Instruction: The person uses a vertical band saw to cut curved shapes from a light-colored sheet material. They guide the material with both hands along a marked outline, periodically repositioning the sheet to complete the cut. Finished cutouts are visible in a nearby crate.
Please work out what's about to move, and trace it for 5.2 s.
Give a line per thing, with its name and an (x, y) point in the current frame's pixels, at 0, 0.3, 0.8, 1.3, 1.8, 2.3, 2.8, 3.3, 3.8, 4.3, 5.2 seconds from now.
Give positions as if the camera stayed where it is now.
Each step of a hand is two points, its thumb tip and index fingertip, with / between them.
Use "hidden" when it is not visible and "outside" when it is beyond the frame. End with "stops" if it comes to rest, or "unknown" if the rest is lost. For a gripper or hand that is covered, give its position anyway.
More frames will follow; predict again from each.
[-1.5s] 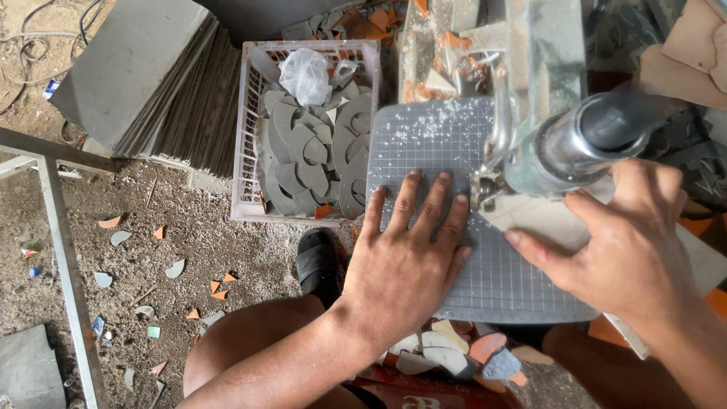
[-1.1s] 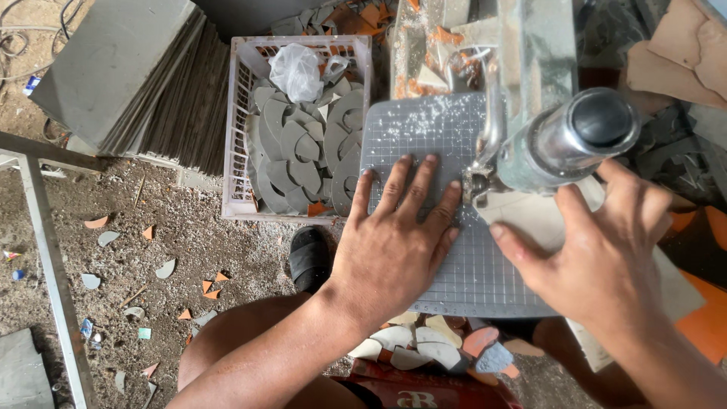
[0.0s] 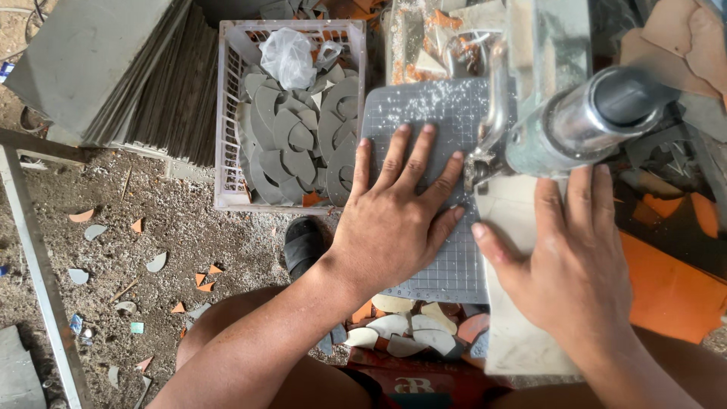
cream sheet with marked outlines: (540, 273) (527, 284) (488, 295) (463, 270) (457, 263) (454, 259) (454, 257) (454, 248) (455, 236) (452, 217) (450, 187)
left hand: (459, 212)/(456, 155) (458, 220)/(448, 159) (449, 356)/(441, 248) (473, 341)/(430, 278) (476, 331)/(456, 247) (474, 325)/(453, 245) (476, 320)/(456, 246) (484, 303)/(454, 237) (483, 287)/(453, 220) (477, 270)/(447, 191) (472, 245)/(457, 160)
right hand: (479, 233)/(553, 171) (468, 230)/(568, 171) (503, 275)/(536, 247) (518, 311)/(526, 244) (529, 306)/(513, 243) (526, 301)/(509, 238) (525, 295)/(511, 236) (525, 283)/(509, 226) (528, 274)/(512, 212) (516, 265)/(511, 207) (508, 241)/(508, 190)

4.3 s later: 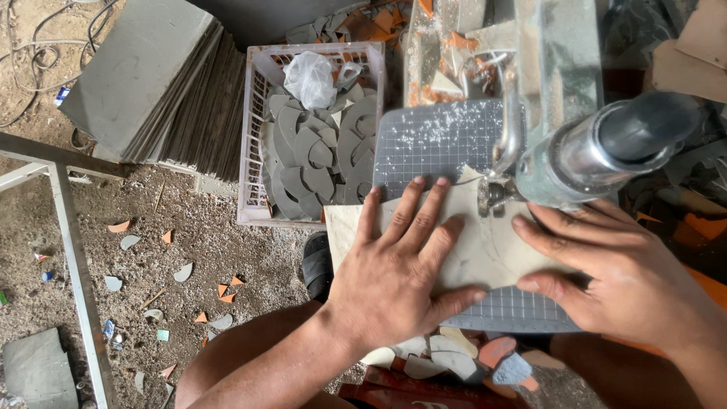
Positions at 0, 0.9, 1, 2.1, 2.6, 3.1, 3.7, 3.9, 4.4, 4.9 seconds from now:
cream sheet with marked outlines: (458, 241) (457, 211) (459, 206) (459, 166) (469, 153) (481, 137) (496, 133) (499, 131) (509, 130) (555, 143)
left hand: (481, 296)/(453, 215) (476, 270)/(462, 184) (473, 267)/(465, 179) (452, 232)/(451, 145) (450, 212)/(450, 137) (456, 191)/(450, 132) (467, 176)/(459, 117) (471, 167)/(465, 106) (477, 172)/(468, 101) (469, 254)/(452, 233)
right hand: (525, 291)/(519, 232) (516, 266)/(517, 213) (512, 263)/(516, 212) (519, 252)/(532, 211) (511, 242)/(524, 214) (505, 237)/(519, 214) (548, 256)/(541, 236) (544, 249)/(539, 235) (528, 252)/(564, 209) (498, 250)/(522, 204)

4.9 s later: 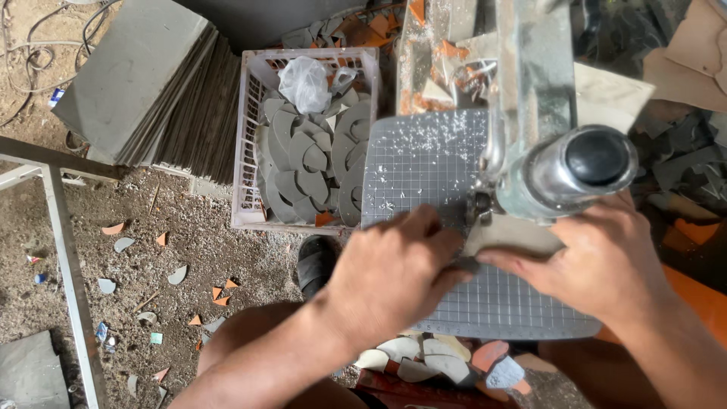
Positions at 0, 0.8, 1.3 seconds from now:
cream sheet with marked outlines: (548, 150) (571, 153) (570, 141)
left hand: (462, 260)/(445, 238) (442, 248)/(459, 247) (453, 235)/(460, 234)
right hand: (492, 256)/(515, 210) (506, 263)/(522, 230) (510, 245)/(517, 225)

